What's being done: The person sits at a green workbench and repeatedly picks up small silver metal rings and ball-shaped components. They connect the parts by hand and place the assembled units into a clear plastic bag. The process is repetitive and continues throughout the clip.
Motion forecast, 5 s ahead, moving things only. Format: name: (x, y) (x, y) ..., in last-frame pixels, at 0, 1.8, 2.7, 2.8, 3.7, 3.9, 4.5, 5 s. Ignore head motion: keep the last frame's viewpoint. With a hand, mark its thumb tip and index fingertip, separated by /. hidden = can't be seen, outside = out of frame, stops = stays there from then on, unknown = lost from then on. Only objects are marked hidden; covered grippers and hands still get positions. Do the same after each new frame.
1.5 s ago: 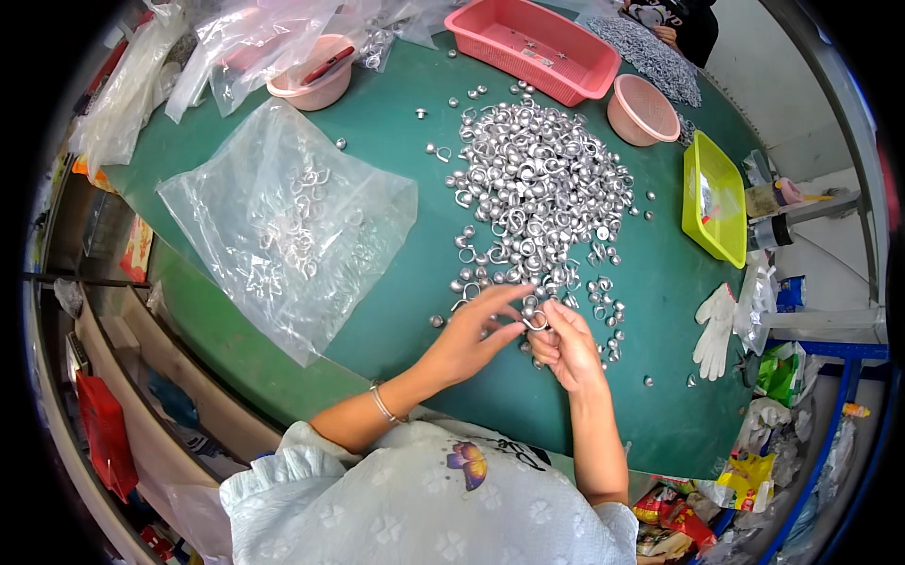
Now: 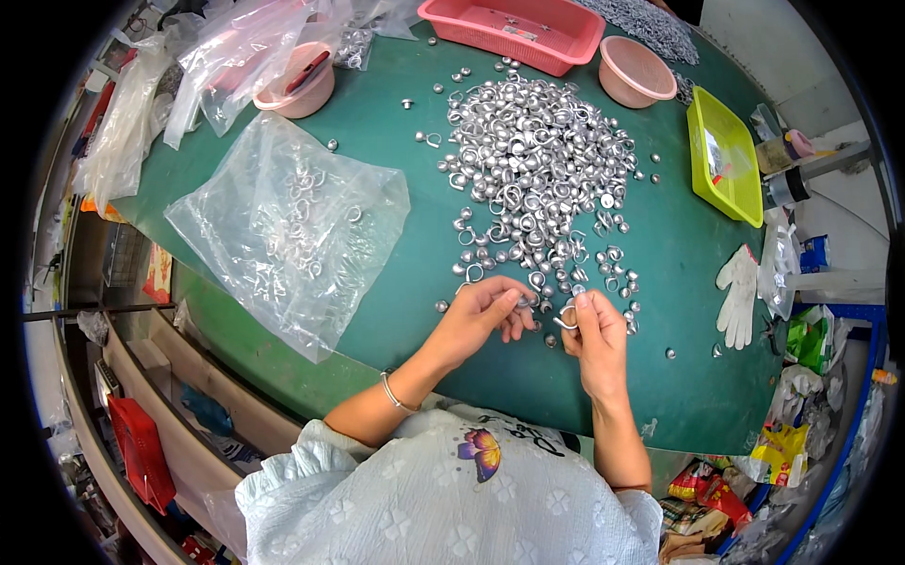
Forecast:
bunch of silver metal rings: hidden hidden (476, 252) (480, 252) (533, 310) (537, 319) (534, 325) (532, 333)
silver metal ring: hidden hidden (575, 254) (572, 255) (564, 310) (558, 320) (562, 326) (560, 333)
left hand: (519, 294)/(532, 297) (453, 259)/(459, 232) (468, 246)/(471, 242) (475, 249)/(476, 245) (554, 329)/(560, 297) (550, 331)/(558, 306) (550, 328)/(561, 313) (551, 338)/(563, 319)
right hand: (580, 296)/(574, 321) (561, 296)/(557, 287) (576, 268)/(587, 257) (568, 263)/(583, 249) (583, 306)/(570, 314) (570, 321)/(562, 322) (584, 321)/(575, 314) (574, 327)/(565, 323)

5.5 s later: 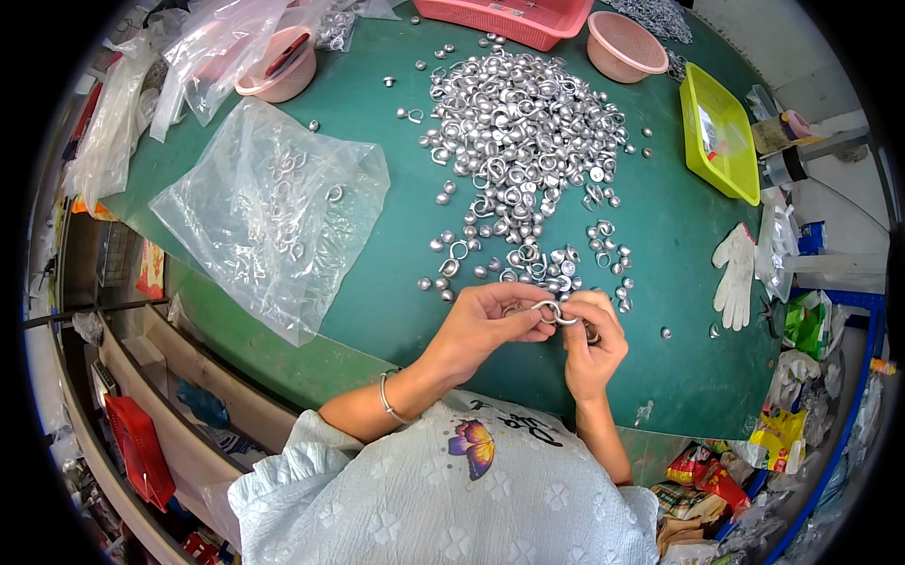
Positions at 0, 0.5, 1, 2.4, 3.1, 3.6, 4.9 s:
bunch of silver metal rings: (518, 311) (517, 319) (514, 316) (513, 352) (527, 316) (520, 322) (512, 347)
silver ring with ball cap: hidden hidden hidden hidden (564, 312) (550, 330) hidden
left hand: (538, 315)/(549, 299) (541, 330)/(545, 316) (542, 326)/(541, 308) (535, 318)/(547, 324) (557, 321)/(558, 309) (546, 331)/(553, 329) (531, 324)/(544, 339)
right hand: (566, 314)/(564, 303) (560, 323)/(566, 299) (557, 320)/(558, 313) (581, 262)/(583, 255) (576, 308)/(576, 300) (562, 322)/(559, 313) (581, 279)/(584, 260)

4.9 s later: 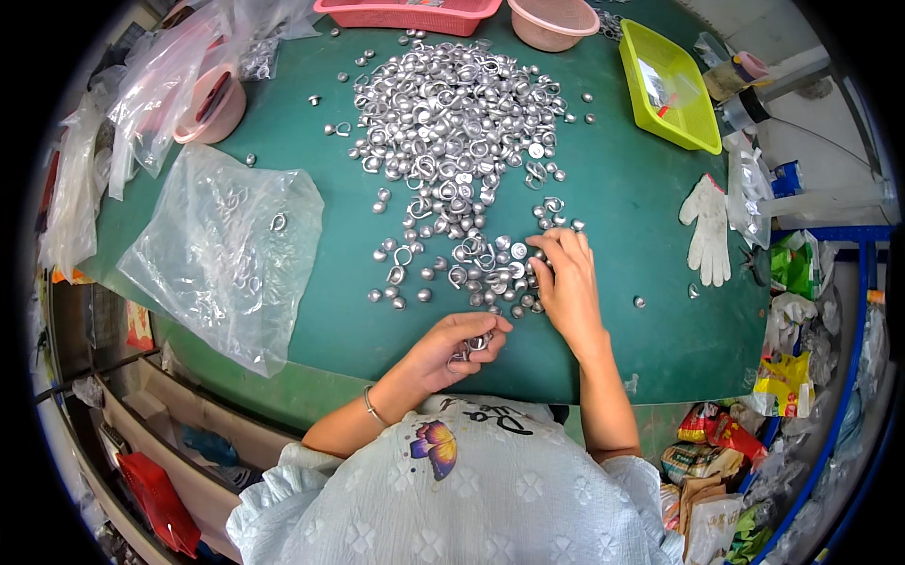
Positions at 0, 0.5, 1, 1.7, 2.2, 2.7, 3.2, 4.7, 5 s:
silver ring with ball cap: hidden (523, 242) (648, 294) (698, 298) stops
round silver cap: hidden hidden hidden hidden hidden hidden (562, 262) (725, 321) (720, 320)
left hand: (489, 317)/(505, 331) (483, 305)/(501, 319) (467, 300)/(459, 332) (490, 318)/(502, 333) (495, 325)/(505, 342) (490, 322)/(501, 338) (489, 321)/(501, 337) (485, 322)/(495, 335) (483, 322)/(494, 336)
right hand: (535, 262)/(535, 242) (528, 242)/(523, 231) (655, 289)/(651, 282) (612, 288)/(617, 265) (538, 255)/(529, 250) (525, 279)/(518, 263) (572, 259)/(556, 250) (718, 306)/(722, 301) (708, 302)/(714, 296)

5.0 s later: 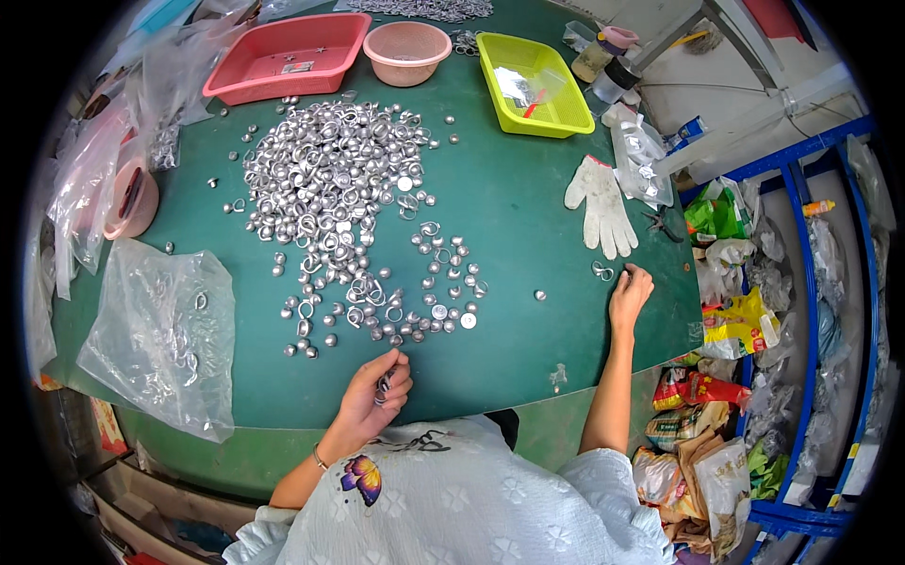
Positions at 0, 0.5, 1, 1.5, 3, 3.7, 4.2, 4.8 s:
bunch of silver metal rings: (383, 388) (388, 382) (377, 371) (380, 368) (393, 383) (386, 380) (383, 380) (389, 383)
round silver cap: (630, 287) (605, 289) stops
round silver cap: hidden hidden hidden hidden hidden (369, 219) (458, 250) hidden
left hand: (390, 351)/(403, 362) (394, 348)/(411, 360) (374, 330)/(390, 362) (383, 330)/(395, 356) (400, 348)/(404, 377) stops
right hand: (624, 274)/(629, 266) (556, 229)/(559, 221) (402, 191)/(404, 189) (368, 232)/(346, 223) (559, 252)/(568, 240) (371, 217)/(366, 215) (464, 252)/(451, 249) (605, 272)/(611, 264)

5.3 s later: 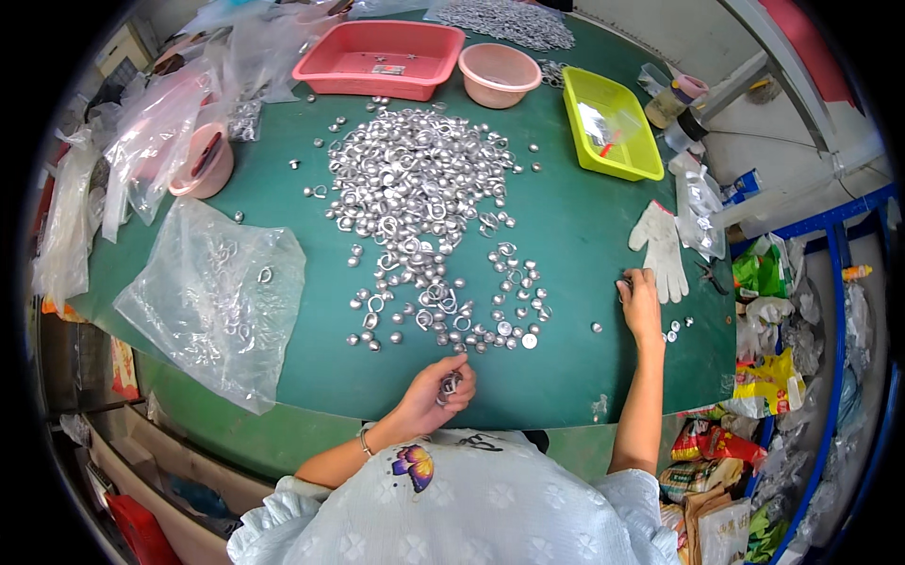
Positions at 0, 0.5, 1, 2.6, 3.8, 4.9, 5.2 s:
silver ball caps: hidden hidden hidden (497, 186) (631, 274) (655, 317) (660, 328)
left hand: (459, 356)/(462, 378) (461, 344)/(469, 363) (453, 342)/(463, 356) (453, 352)/(470, 353) (458, 354)/(472, 357) (465, 359)/(478, 363) (468, 359)/(481, 361)
right hand: (623, 282)/(629, 275) (474, 156)/(482, 130) (468, 208)/(468, 186) (512, 178)/(509, 183) (644, 261)/(638, 254) (670, 319)/(671, 313) (537, 281)/(537, 272)

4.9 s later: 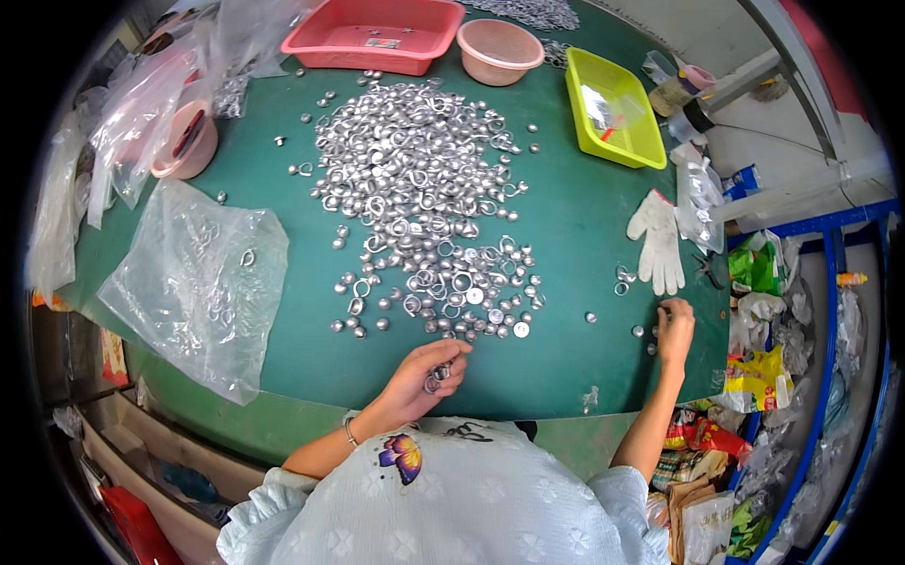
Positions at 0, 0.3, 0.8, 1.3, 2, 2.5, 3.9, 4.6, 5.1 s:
silver ball cap: hidden hidden hidden hidden hidden (521, 263) (473, 360) (437, 349) (433, 349)
left hand: (454, 347)/(468, 351) (458, 347)/(471, 350) (453, 343)/(470, 342) (453, 340)/(470, 340) (453, 338)/(471, 339) (459, 348)/(474, 344) (463, 361)/(469, 363) (424, 349)/(440, 351) (421, 352)/(438, 343)
right hand: (665, 311)/(666, 306) (532, 268)/(532, 258) (496, 238)/(496, 239) (485, 173)/(497, 162) (450, 213)/(447, 196) (511, 269)/(508, 261) (484, 363)/(489, 338) (439, 363)/(433, 343) (433, 361)/(425, 338)

